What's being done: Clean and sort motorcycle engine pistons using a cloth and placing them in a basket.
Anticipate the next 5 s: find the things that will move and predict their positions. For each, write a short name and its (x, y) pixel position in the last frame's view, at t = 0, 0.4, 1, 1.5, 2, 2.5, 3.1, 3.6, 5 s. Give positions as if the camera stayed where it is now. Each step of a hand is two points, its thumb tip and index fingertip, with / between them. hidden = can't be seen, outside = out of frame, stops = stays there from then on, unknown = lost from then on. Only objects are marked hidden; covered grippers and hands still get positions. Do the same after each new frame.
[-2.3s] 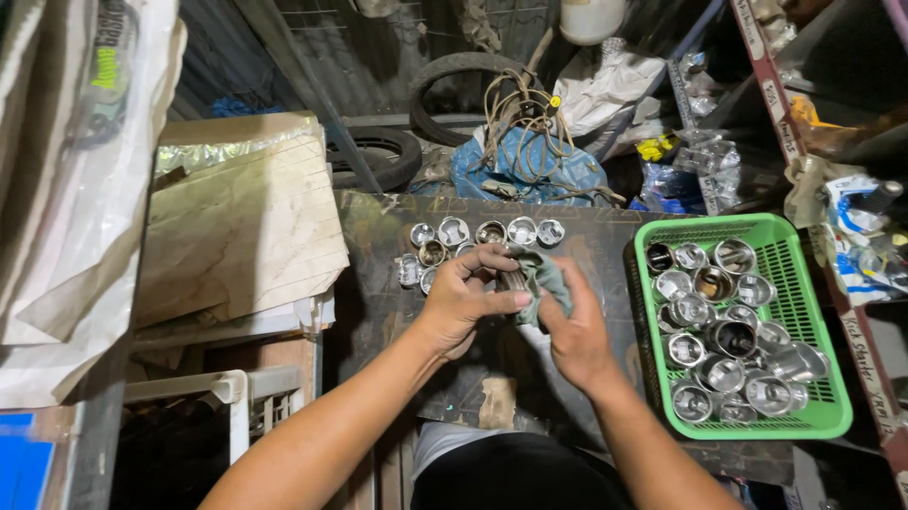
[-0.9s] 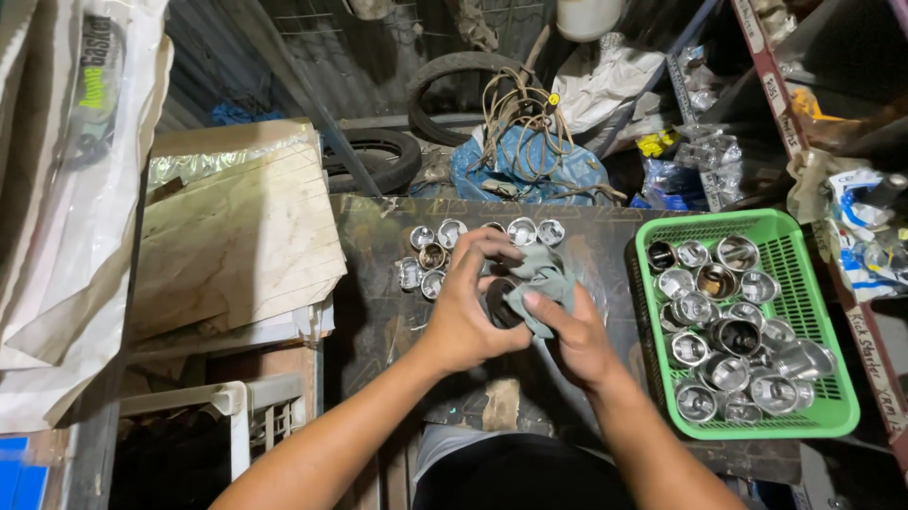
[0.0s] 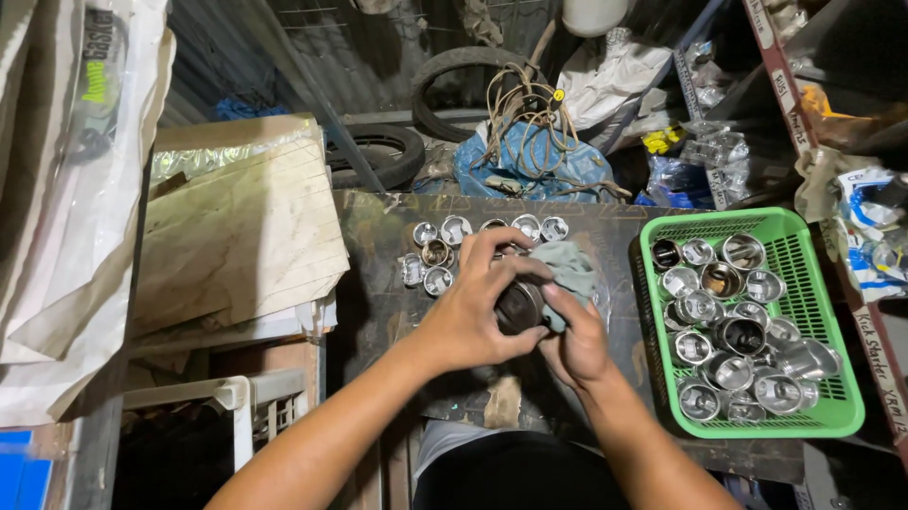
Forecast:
grey-green cloth: (565, 273) (592, 289) (614, 279) (649, 260) (552, 291) (626, 286) (579, 310) (602, 313) (577, 338)
brown-stained piston with dark crown: (518, 305) (538, 287) (522, 278) (520, 291) (528, 320) (555, 326) (546, 352) (550, 334) (564, 337)
left hand: (545, 335)/(549, 268) (510, 266)/(522, 248) (498, 260)/(526, 233) (494, 255)/(528, 254) (527, 287)/(537, 271) (539, 282)/(555, 278) (541, 309)/(556, 312) (554, 312)/(556, 298) (556, 323)/(550, 324)
right hand: (551, 283)/(536, 265) (544, 314)/(568, 265) (664, 278)/(615, 245) (672, 262)/(680, 236) (530, 308)/(562, 318) (656, 278)/(646, 265) (559, 323)/(542, 321) (591, 317)/(602, 277) (562, 357)/(565, 309)

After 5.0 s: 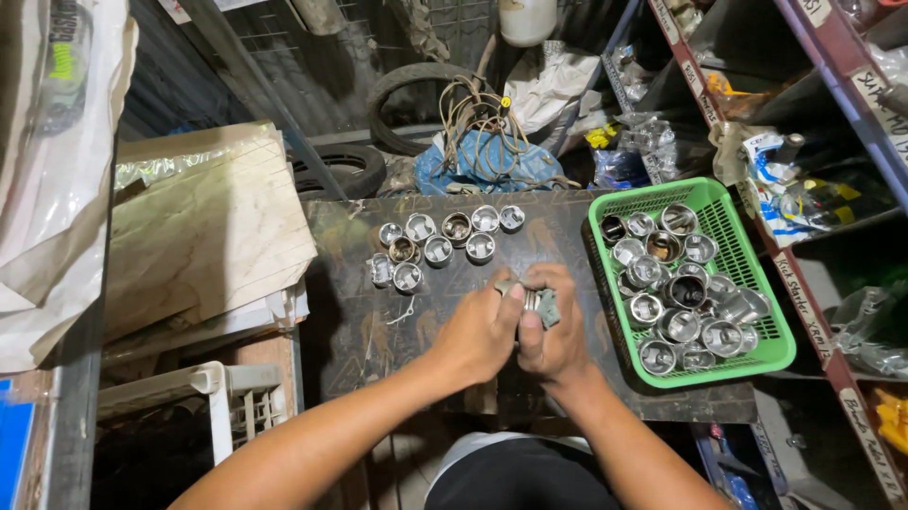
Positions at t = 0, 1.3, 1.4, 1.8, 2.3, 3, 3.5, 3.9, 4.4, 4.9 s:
grey-green cloth: (539, 302) (533, 330) (531, 330) (535, 293) (540, 309) (536, 314) (487, 306) (459, 334) (489, 319) (509, 303)
brown-stained piston with dark crown: (528, 303) (514, 336) (515, 330) (515, 306) (529, 315) (527, 311) hidden hidden hidden hidden
left hand: (518, 289)/(515, 295) (521, 299)/(522, 336) (522, 316)/(512, 340) (514, 296)/(486, 275) (530, 297)/(512, 283) (525, 303)/(521, 283) (500, 267)/(513, 284) (503, 268)/(514, 298) (510, 273)/(520, 318) (514, 298)/(525, 336)
right hand: (527, 319)/(526, 279) (508, 379)/(519, 327) (519, 364)/(514, 334) (530, 290)/(520, 286) (544, 312)/(532, 314) (551, 274)/(531, 279) (475, 336)/(484, 251) (462, 342)/(477, 262) (516, 292)/(486, 261) (536, 298)/(519, 259)

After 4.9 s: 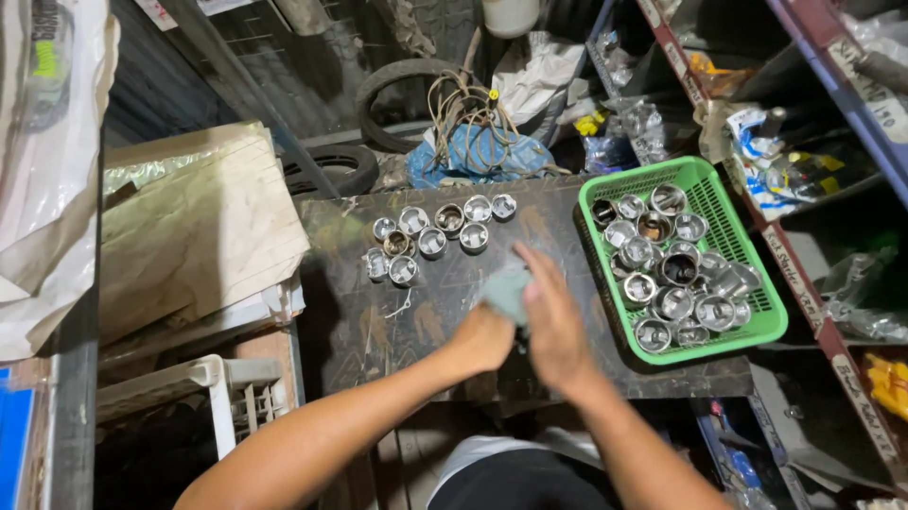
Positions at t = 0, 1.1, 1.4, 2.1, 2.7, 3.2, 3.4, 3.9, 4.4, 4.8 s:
grey-green cloth: (505, 292) (516, 286) (513, 285) (567, 266) (540, 274) (510, 278) (510, 292) (534, 319) (533, 331) (532, 311)
brown-stained piston with dark crown: hidden hidden hidden (510, 271) (512, 277) (485, 272) (483, 278) (508, 303) (520, 293) (514, 291)
left hand: (512, 288)/(525, 326) (531, 306)/(524, 330) (530, 299)/(521, 326) (527, 289)/(504, 243) (523, 297)/(507, 248) (506, 277)/(487, 244) (513, 281)/(490, 245) (525, 327)/(515, 274) (530, 313)/(530, 272) (522, 298)/(514, 286)
right hand: (531, 285)/(513, 248) (541, 262)/(522, 229) (538, 263)/(517, 237) (584, 222)/(557, 213) (548, 231)/(530, 226) (514, 269)/(504, 223) (517, 274)/(512, 239) (540, 291)/(548, 268) (518, 331)/(535, 277) (533, 305)/(535, 286)

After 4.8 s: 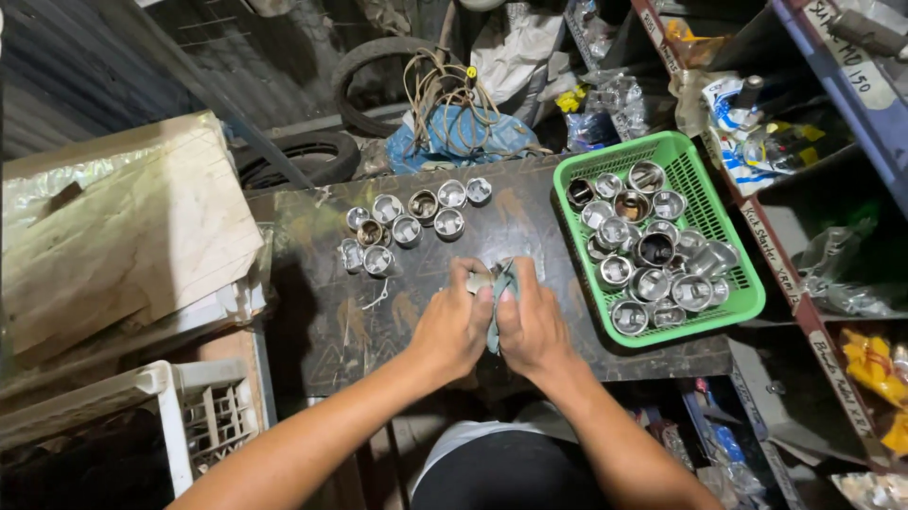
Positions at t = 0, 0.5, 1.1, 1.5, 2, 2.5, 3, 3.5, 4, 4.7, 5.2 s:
grey-green cloth: (501, 300) (574, 291) (666, 266) (690, 273) (643, 223) (481, 222) (378, 254) (397, 267) (424, 228) (486, 163) (488, 159)
brown-stained piston with dark crown: (485, 280) (547, 250) (659, 218) (689, 230) (685, 225) stops
shiny silver piston: (377, 259) (377, 259) (377, 259) (377, 259) (377, 259) (377, 259) (377, 259) (386, 258) (389, 201) (447, 179) (450, 195)
left hand: (483, 289)/(479, 276) (555, 257)/(541, 225) (671, 235)/(673, 174) (685, 241)/(702, 193) (623, 219)/(644, 188) (466, 245)/(463, 230) (389, 274)/(369, 254) (407, 289)/(394, 271) (383, 208)/(377, 195) (446, 215)/(419, 167) (454, 231)/(421, 189)
right hand: (500, 295)/(505, 275) (564, 236)/(555, 231) (664, 224)/(673, 224) (700, 234)/(712, 242) (632, 194)/(631, 190) (479, 240)/(495, 187) (394, 265)/(377, 236) (403, 272)/(396, 263) (422, 220)/(418, 210) (488, 163)/(506, 153) (487, 188)/(495, 172)

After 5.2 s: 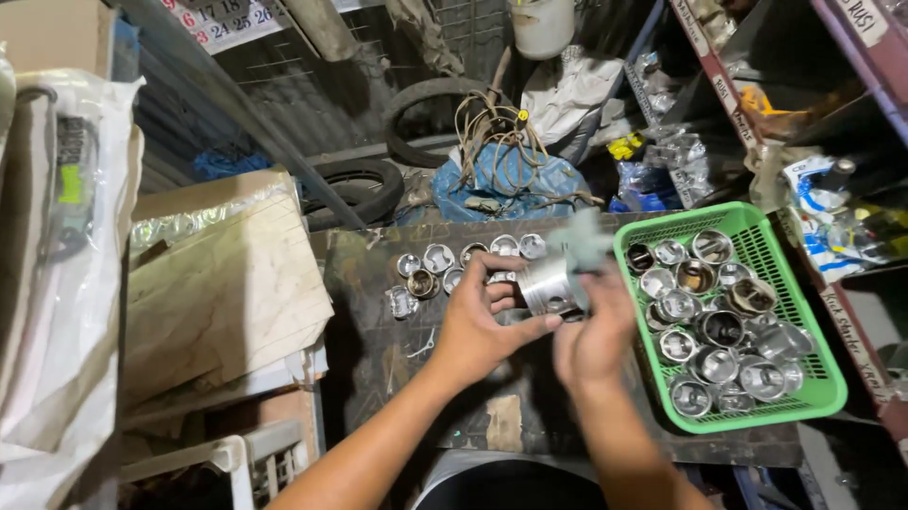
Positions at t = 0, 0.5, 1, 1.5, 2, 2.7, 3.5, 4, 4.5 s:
grey-green cloth: (586, 248) (540, 322) (542, 352) (546, 347) (518, 320) (542, 335) (529, 323) (518, 314) (456, 322)
shiny silver piston: (548, 285) (499, 316) (507, 334) (507, 326) (478, 327) (510, 336) (514, 338) (482, 337) (471, 349)
left hand: (555, 328)/(516, 275) (500, 336)/(477, 302) (502, 354)/(493, 309) (504, 350)/(501, 291) (456, 305)/(478, 285) (505, 367)/(501, 310) (523, 381)/(494, 325) (503, 369)/(458, 316) (468, 313)/(479, 312)
right hand: (582, 277)/(593, 262) (495, 368)/(503, 354) (512, 383)/(528, 358) (514, 373)/(557, 357) (535, 342)/(547, 322) (515, 338)/(526, 325) (511, 371)/(524, 357) (531, 326)/(504, 278) (459, 370)/(472, 320)

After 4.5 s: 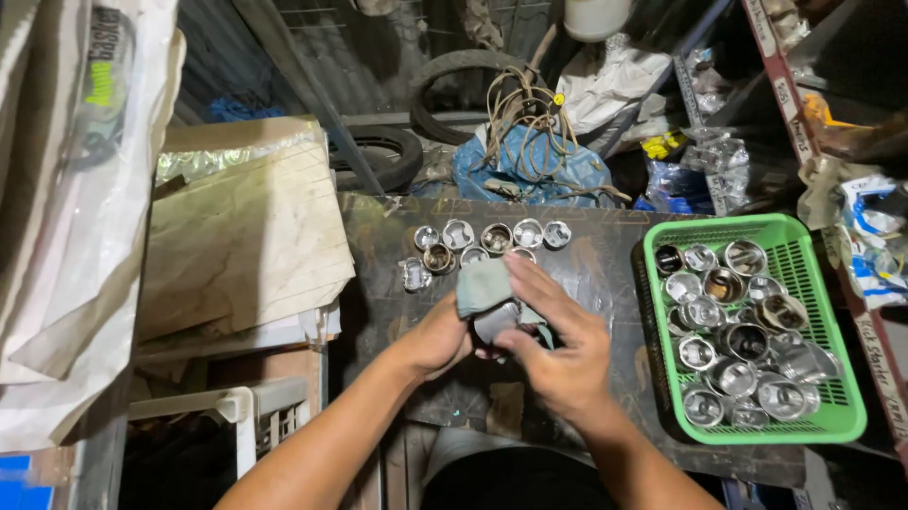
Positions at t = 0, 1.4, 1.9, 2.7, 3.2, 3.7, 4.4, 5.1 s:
grey-green cloth: (490, 288) (547, 320) (542, 320) (576, 311) (577, 299) (562, 308) (566, 329) (552, 300)
shiny silver piston: (495, 320) (519, 321) (527, 320) (540, 317) (534, 312) (532, 331) (537, 319) (541, 317)
left hand: (500, 282)/(508, 284) (543, 353)/(544, 316) (553, 354)/(554, 302) (558, 359)/(529, 289) (554, 349)/(535, 282) (560, 367)/(547, 297) (555, 358)/(542, 293) (549, 345)/(548, 302)
right hand: (486, 338)/(507, 287) (557, 323)/(526, 288) (563, 332)/(558, 309) (608, 295)/(599, 266) (569, 279)/(582, 256) (563, 320)/(563, 337) (577, 293)/(555, 286) (577, 312)/(526, 264)

